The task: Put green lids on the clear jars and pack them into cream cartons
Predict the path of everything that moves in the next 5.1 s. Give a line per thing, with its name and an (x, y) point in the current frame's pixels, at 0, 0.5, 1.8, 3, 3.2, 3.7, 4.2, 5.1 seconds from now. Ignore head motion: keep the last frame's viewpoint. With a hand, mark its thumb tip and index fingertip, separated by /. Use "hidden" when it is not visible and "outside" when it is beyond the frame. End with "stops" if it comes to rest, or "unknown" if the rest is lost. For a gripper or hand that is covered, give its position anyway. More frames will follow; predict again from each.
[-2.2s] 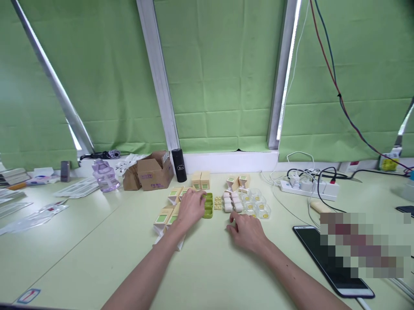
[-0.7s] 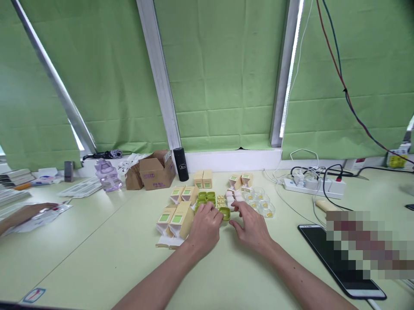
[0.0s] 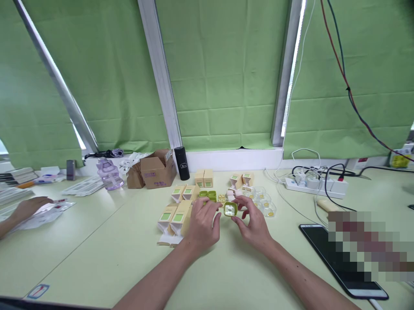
green square lid: (230, 209) (230, 210) (228, 210) (230, 210) (229, 212) (218, 202) (215, 200) (215, 200)
left hand: (218, 215)/(224, 208) (219, 214)/(227, 204) (223, 210)/(222, 212) (224, 217)/(226, 200) (223, 219)/(231, 203) (220, 209)/(217, 196) (216, 204)/(212, 192) (217, 205)/(212, 192)
right hand: (235, 216)/(236, 200) (235, 216)/(236, 201) (234, 218)/(231, 201) (233, 212)/(232, 200) (231, 213)/(231, 201) (234, 216)/(228, 210) (227, 219)/(222, 213) (231, 217)/(223, 218)

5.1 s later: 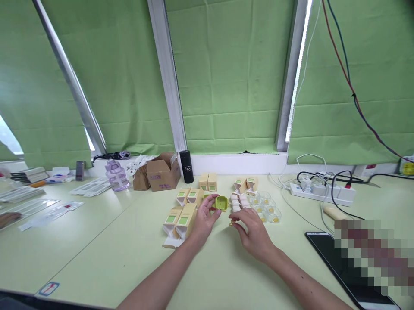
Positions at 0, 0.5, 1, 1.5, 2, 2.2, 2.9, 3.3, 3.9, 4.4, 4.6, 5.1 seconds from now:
green square lid: (221, 203) (225, 207) (228, 210) (230, 211) (231, 214) stops
small yellow ring piece: (231, 224) (237, 213) (243, 209) (239, 211) (234, 214) (235, 215) hidden hidden (230, 213) (229, 214) stops
left hand: (223, 209)/(218, 196) (227, 213)/(222, 200) (230, 216)/(226, 202) (231, 218)/(227, 204) (234, 221)/(230, 206) (236, 223)/(232, 208) (236, 226)/(234, 210) (237, 225)/(235, 211) (232, 220)/(230, 205) (227, 212)/(227, 207) (228, 212)/(227, 214) (229, 213)/(228, 221)
right hand: (237, 221)/(229, 222) (239, 210)/(236, 210) (244, 205)/(243, 214) (240, 210)/(239, 207) (240, 215)/(236, 213) (240, 215)/(236, 214) (240, 216)/(235, 218) (239, 216)/(234, 218) (241, 220)/(234, 208) (238, 220)/(235, 206) (238, 220)/(235, 207) (238, 222)/(233, 210)

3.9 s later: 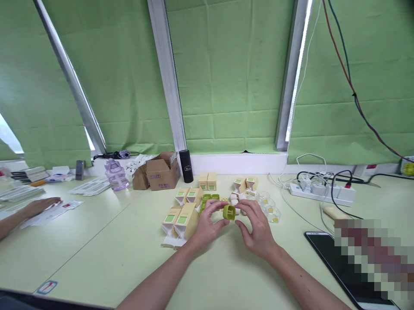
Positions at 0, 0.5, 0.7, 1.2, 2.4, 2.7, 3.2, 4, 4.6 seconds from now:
left hand: (230, 219)/(229, 204) (226, 212)/(226, 206) (226, 212)/(226, 213) (227, 212)/(227, 220) (226, 211)/(225, 219) (226, 212)/(225, 219) (226, 211)/(224, 219) (223, 211)/(224, 206) (232, 221)/(231, 206)

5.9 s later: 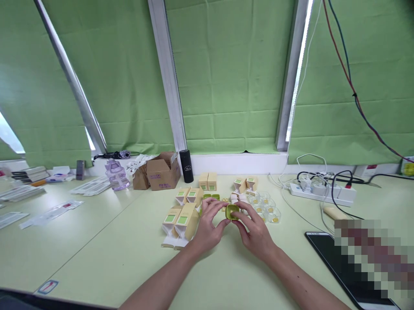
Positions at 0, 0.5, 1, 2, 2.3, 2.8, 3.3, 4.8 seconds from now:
green square lid: (232, 212) (232, 212) (232, 211) (232, 214) (231, 215) (224, 204) (221, 203) (224, 206)
left hand: (230, 219)/(229, 205) (229, 218)/(230, 205) (230, 218)/(229, 204) (227, 220)/(232, 205) (227, 220)/(233, 208) (226, 211)/(221, 198) (223, 211)/(220, 196) (228, 214)/(223, 199)
right hand: (238, 219)/(231, 214) (238, 219)/(230, 214) (237, 220)/(233, 209) (237, 214)/(234, 215) (237, 215)/(234, 213) (252, 211)/(245, 202) (252, 212)/(246, 208) (242, 210)/(241, 205)

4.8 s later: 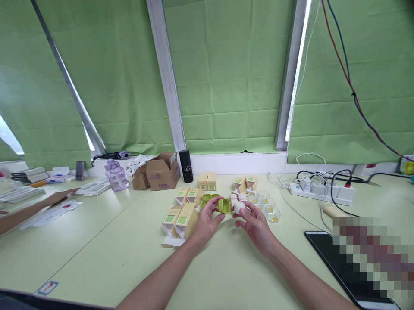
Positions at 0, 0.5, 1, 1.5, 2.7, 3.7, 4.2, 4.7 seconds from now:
green square lid: (224, 206) (224, 206) (223, 206) (225, 208) (229, 213) stops
small yellow ring piece: (217, 207) (217, 207) (217, 206) (219, 208) (223, 215) hidden hidden hidden
pinkish white rounded cube: (239, 208) (241, 208) (242, 209) (237, 209) (236, 213) (233, 211) stops
left hand: (227, 214)/(223, 199) (227, 214)/(223, 199) (225, 215)/(223, 200) (225, 217)/(225, 201) (231, 222)/(228, 207) (228, 216)/(229, 199) (230, 212)/(231, 203) (232, 212)/(232, 204)
right hand: (241, 210)/(240, 205) (240, 211)/(242, 203) (239, 211)/(240, 204) (236, 211)/(236, 206) (234, 211)/(232, 208) (233, 212)/(235, 211) (231, 218)/(232, 204) (233, 218)/(227, 208)

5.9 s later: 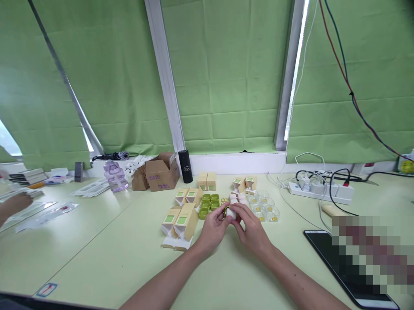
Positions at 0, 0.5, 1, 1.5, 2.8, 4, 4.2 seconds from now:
green square lid: (227, 212) (229, 212) (231, 208) (231, 211) (223, 205) (216, 202) (216, 201)
small yellow ring piece: hidden hidden (227, 214) (228, 217) (218, 203) (212, 198) (212, 198)
pinkish white rounded cube: (231, 213) (231, 211) (236, 204) (235, 207) hidden hidden hidden
clear jar with yellow dot: hidden hidden hidden hidden (257, 213) (234, 218) (239, 208)
left hand: (234, 216)/(232, 202) (234, 220)/(230, 200) (221, 210)/(220, 200) (223, 218)/(231, 205) (225, 208)/(222, 201) (219, 201)/(220, 200) (219, 201)/(220, 201)
right hand: (234, 218)/(228, 209) (235, 218)/(232, 206) (235, 210)/(237, 200) (237, 208)/(235, 206) (261, 219)/(256, 217) (234, 223)/(232, 210) (242, 209)/(237, 206)

